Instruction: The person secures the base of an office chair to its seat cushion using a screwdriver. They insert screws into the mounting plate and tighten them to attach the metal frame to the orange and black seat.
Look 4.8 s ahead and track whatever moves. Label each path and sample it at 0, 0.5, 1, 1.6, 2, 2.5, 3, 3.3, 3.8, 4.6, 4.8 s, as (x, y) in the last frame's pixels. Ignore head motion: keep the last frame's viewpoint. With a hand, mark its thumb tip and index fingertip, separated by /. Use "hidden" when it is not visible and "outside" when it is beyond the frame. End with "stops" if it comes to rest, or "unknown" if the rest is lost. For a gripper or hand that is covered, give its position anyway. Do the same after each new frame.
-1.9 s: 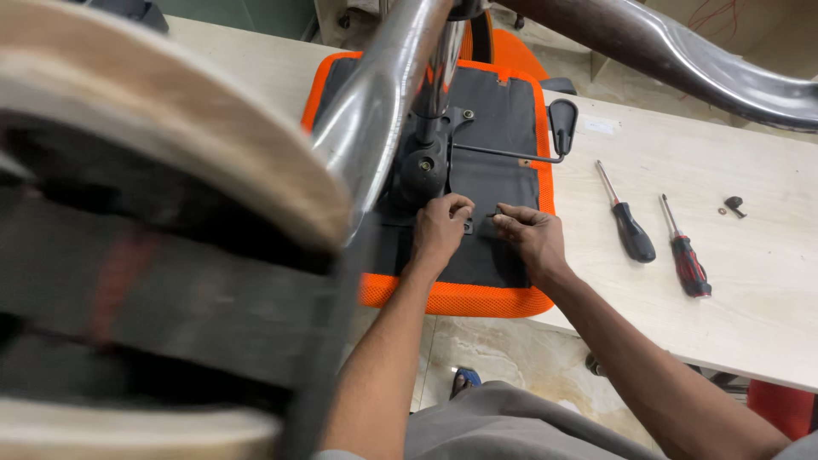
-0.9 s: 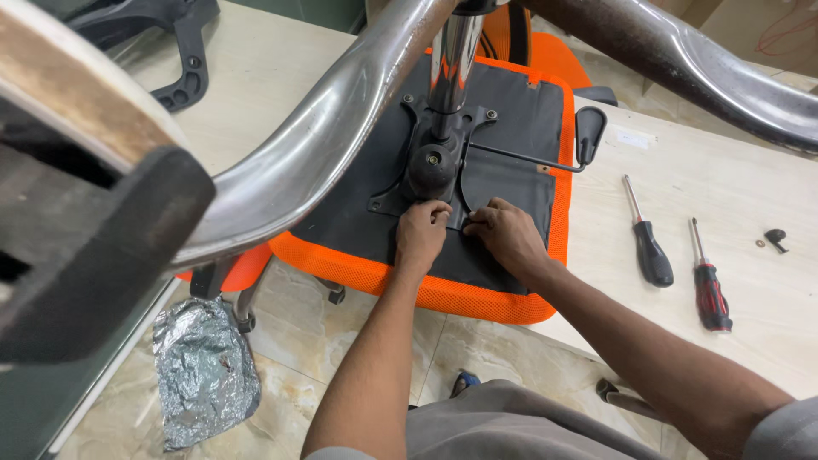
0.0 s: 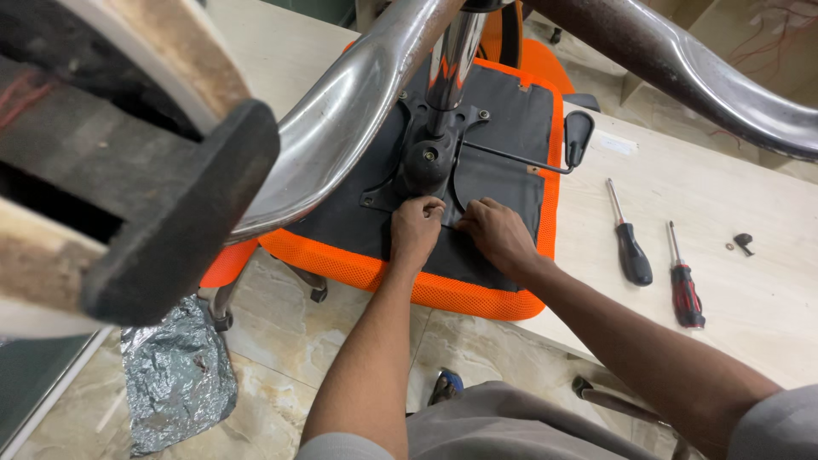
right hand: (461, 223)/(471, 220) (458, 222)/(472, 216) (447, 221)/(467, 218) (458, 229)/(463, 220) (448, 223)/(462, 215) (447, 227)/(462, 219) (462, 227)/(453, 216) (451, 221)/(467, 213) (454, 220)/(467, 215) (459, 223)/(462, 209) (459, 222)/(470, 214)

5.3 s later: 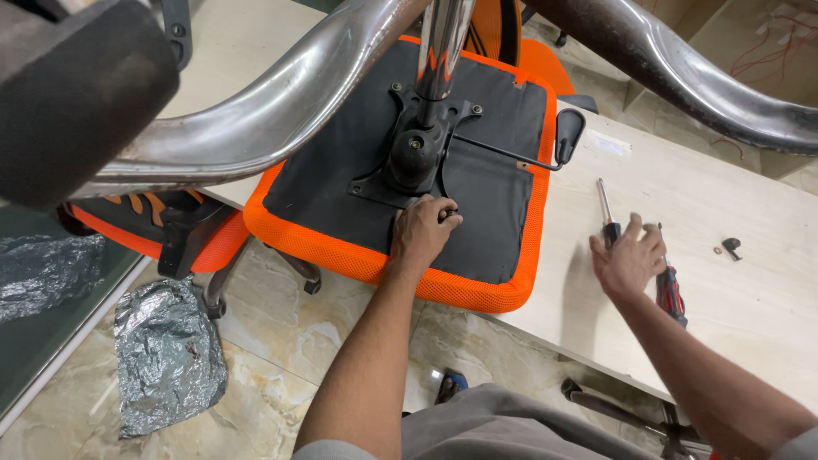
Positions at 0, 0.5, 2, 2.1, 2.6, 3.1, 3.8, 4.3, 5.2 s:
black-handled screwdriver: (611, 230) (607, 237) (494, 151) (491, 152) (487, 151) (474, 148) (473, 147) (473, 149) (485, 148)
right hand: (590, 239)/(633, 214) (592, 254)/(599, 260) (507, 114)/(515, 98) (506, 113)/(513, 98) (499, 116)/(505, 98) (482, 105)/(480, 91) (455, 117)/(491, 85) (451, 122)/(466, 91) (471, 119)/(483, 94)

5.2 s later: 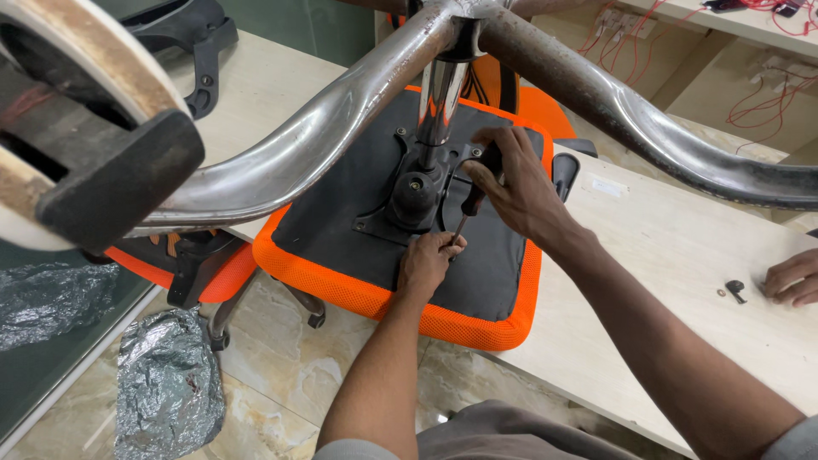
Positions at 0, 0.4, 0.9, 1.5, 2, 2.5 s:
black-handled screwdriver: (476, 194) (472, 194) (463, 202) (474, 200) (462, 206) (482, 205)
right hand: (467, 167)/(479, 145) (466, 166)/(476, 148) (460, 171)/(458, 149) (460, 173)/(480, 155) (454, 179)/(449, 159) (470, 172)/(489, 165)

